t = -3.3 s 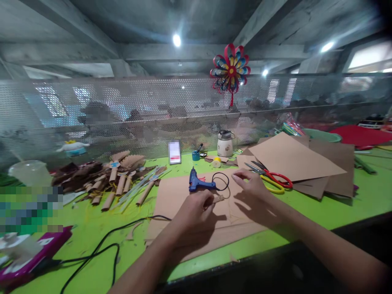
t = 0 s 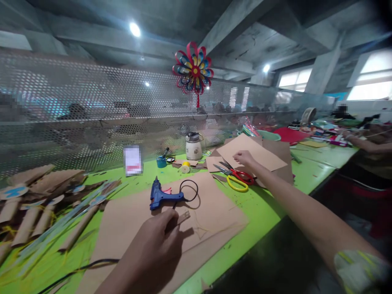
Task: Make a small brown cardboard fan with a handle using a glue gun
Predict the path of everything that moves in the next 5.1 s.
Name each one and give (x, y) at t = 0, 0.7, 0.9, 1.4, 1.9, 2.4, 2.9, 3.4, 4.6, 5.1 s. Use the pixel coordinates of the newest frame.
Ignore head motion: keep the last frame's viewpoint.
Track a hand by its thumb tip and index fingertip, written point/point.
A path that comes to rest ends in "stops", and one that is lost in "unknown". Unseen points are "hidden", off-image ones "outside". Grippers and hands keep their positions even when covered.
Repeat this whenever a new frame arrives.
pleated brown cardboard fan piece: (182, 218) (181, 219) (183, 219) (181, 218) (180, 218) (178, 219) (178, 220) (185, 242) (172, 250) (173, 254)
small brown cardboard sheet for the handle: (215, 163) (215, 163) (215, 163) (215, 163) (213, 162) (213, 157) (217, 152) (204, 193) (197, 251) (196, 260)
thin yellow string: (201, 230) (202, 231) (202, 231) (200, 230) (199, 230) (197, 231) (198, 232) (208, 241) (188, 273) (194, 266)
left hand: (176, 226)/(174, 235) (176, 226)/(175, 235) (176, 226)/(175, 235) (173, 226)/(172, 235) (173, 227)/(172, 233) (170, 227)/(169, 236) (170, 224)/(170, 233) (179, 251)/(182, 247) (178, 260)/(173, 260) (174, 264)/(170, 270)

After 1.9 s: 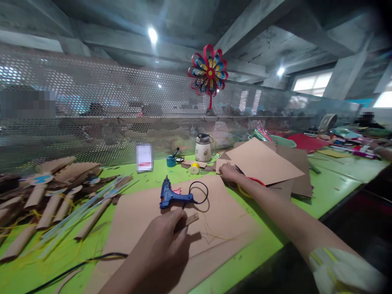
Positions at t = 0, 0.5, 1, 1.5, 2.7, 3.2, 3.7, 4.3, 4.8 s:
pleated brown cardboard fan piece: (190, 220) (190, 221) (188, 221) (198, 246) (183, 252) (183, 257) (183, 255) (188, 256) (187, 258)
small brown cardboard sheet for the handle: (224, 165) (224, 160) (230, 155) (218, 198) (210, 258) (209, 267) stops
thin yellow string: (210, 234) (209, 235) (209, 236) (222, 247) (199, 279) (204, 272) (245, 282) (225, 256) (251, 252)
left hand: (183, 228)/(183, 234) (181, 228)/(180, 237) (181, 225)/(181, 234) (193, 255)/(195, 250) (189, 264)/(183, 263) (184, 267)/(180, 272) (185, 266)/(181, 268) (186, 269)/(183, 275) (186, 268)/(183, 274)
right hand: (220, 172)/(220, 168) (221, 156)/(223, 153) (241, 145)/(239, 147) (232, 176)/(234, 177) (219, 231)/(215, 224) (209, 257)/(209, 263) (217, 257)/(207, 241) (238, 255)/(231, 249) (218, 280)/(215, 282)

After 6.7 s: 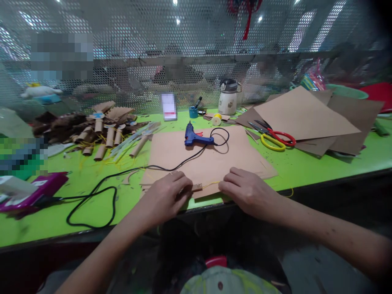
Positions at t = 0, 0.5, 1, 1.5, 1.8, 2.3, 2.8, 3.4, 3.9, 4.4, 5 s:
pleated brown cardboard fan piece: (194, 188) (178, 190) (174, 189) (171, 190) stops
left hand: (189, 192)/(190, 194) (193, 193)/(198, 189) (190, 189)/(192, 187) (190, 192)/(189, 194) (193, 193)/(193, 196) (193, 193)/(200, 188) (194, 193)/(201, 189) (194, 195)/(201, 191) (195, 194)/(202, 191) (194, 192)/(202, 189) (198, 191)/(198, 188)
right hand: (229, 190)/(225, 193) (223, 193)/(220, 197) (221, 187)/(222, 193) (216, 181)/(219, 187) (217, 179)/(221, 186) (222, 181)/(218, 182) (229, 184)/(221, 180) (215, 187)/(207, 180) (219, 185)/(211, 180) (236, 181)/(231, 178) (237, 179)/(235, 182)

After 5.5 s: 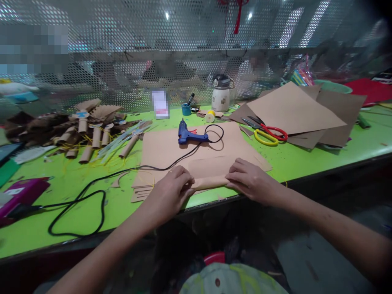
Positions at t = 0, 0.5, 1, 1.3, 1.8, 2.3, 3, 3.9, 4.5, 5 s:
small brown cardboard sheet for the handle: (212, 175) (212, 175) (212, 176) (211, 175) (211, 178) (214, 174) (214, 173) (209, 177) (206, 181) (205, 181)
thin yellow string: hidden hidden hidden hidden hidden (267, 182) (258, 190) hidden hidden hidden
left hand: (193, 188)/(193, 187) (194, 187)/(193, 186) (194, 187)/(194, 185) (194, 186)/(193, 185) (193, 186)/(191, 186) (193, 186)/(192, 187) (195, 185)/(193, 186) (193, 185)/(192, 186) (193, 182)/(191, 185) (192, 180)/(192, 182)
right hand: (228, 184)/(226, 183) (229, 183)/(224, 184) (226, 181)/(218, 182) (218, 183)/(216, 185) (214, 184)/(212, 185) (244, 166)/(242, 167) (261, 182)/(265, 187) (213, 184)/(210, 186) (209, 186)/(205, 184) (208, 184)/(207, 184)

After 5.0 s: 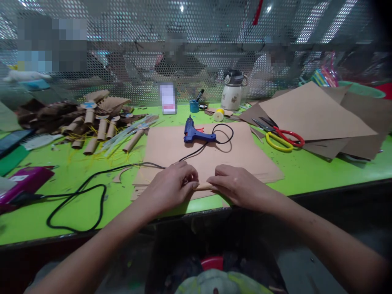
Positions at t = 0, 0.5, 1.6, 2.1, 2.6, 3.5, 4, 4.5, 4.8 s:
small brown cardboard sheet for the handle: (210, 185) (208, 183) (211, 180) (213, 177) (217, 177) stops
thin yellow string: hidden hidden hidden hidden hidden (267, 203) (266, 197) stops
left hand: (196, 182)/(196, 184) (202, 186)/(198, 188) (198, 181)/(199, 182) (200, 181)/(201, 178) (200, 179)/(202, 177) (198, 179)/(200, 176) (198, 179)/(199, 176) (197, 181)/(200, 177) (197, 184)/(200, 182)
right hand: (214, 189)/(212, 188) (213, 189)/(212, 186) (224, 180)/(221, 177) (224, 177)/(224, 175) (237, 180)/(232, 177) (244, 178)/(240, 178) (243, 175)/(238, 175) (240, 183)/(231, 168) (240, 181)/(231, 168)

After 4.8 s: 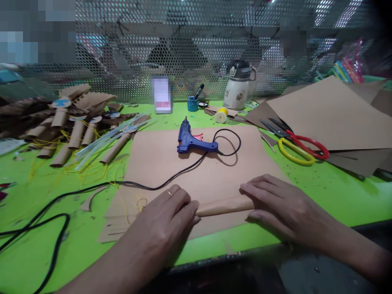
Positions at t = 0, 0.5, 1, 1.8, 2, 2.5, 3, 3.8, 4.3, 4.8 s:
pleated brown cardboard fan piece: (146, 225) (146, 225) (145, 223) (143, 227) (142, 229) (139, 230) (139, 230) (140, 230) (144, 226) (144, 225)
small brown cardboard sheet for the handle: (222, 206) (222, 205) (222, 204) (217, 209) (216, 210) (214, 212) (216, 212) (219, 210) (222, 209) (223, 208)
thin yellow string: (291, 247) (290, 245) (286, 237) (289, 251) (290, 254) (293, 265) (293, 261) (291, 253) (290, 247) (286, 243)
left hand: (193, 217)/(198, 213) (193, 216)/(198, 212) (192, 216)/(195, 216) (195, 216)/(195, 217) (194, 216)/(194, 217) (193, 216)/(190, 220) (192, 216)/(189, 223) (193, 215)/(191, 220) (195, 216)/(198, 213) (190, 216)/(198, 211)
right hand: (253, 214)/(241, 194) (253, 208)/(240, 200) (253, 206)/(242, 200) (228, 216)/(226, 208) (227, 214)/(225, 208) (232, 216)/(228, 212) (234, 217)/(233, 213) (243, 211)/(249, 211) (246, 212)/(234, 201) (245, 206)/(234, 202)

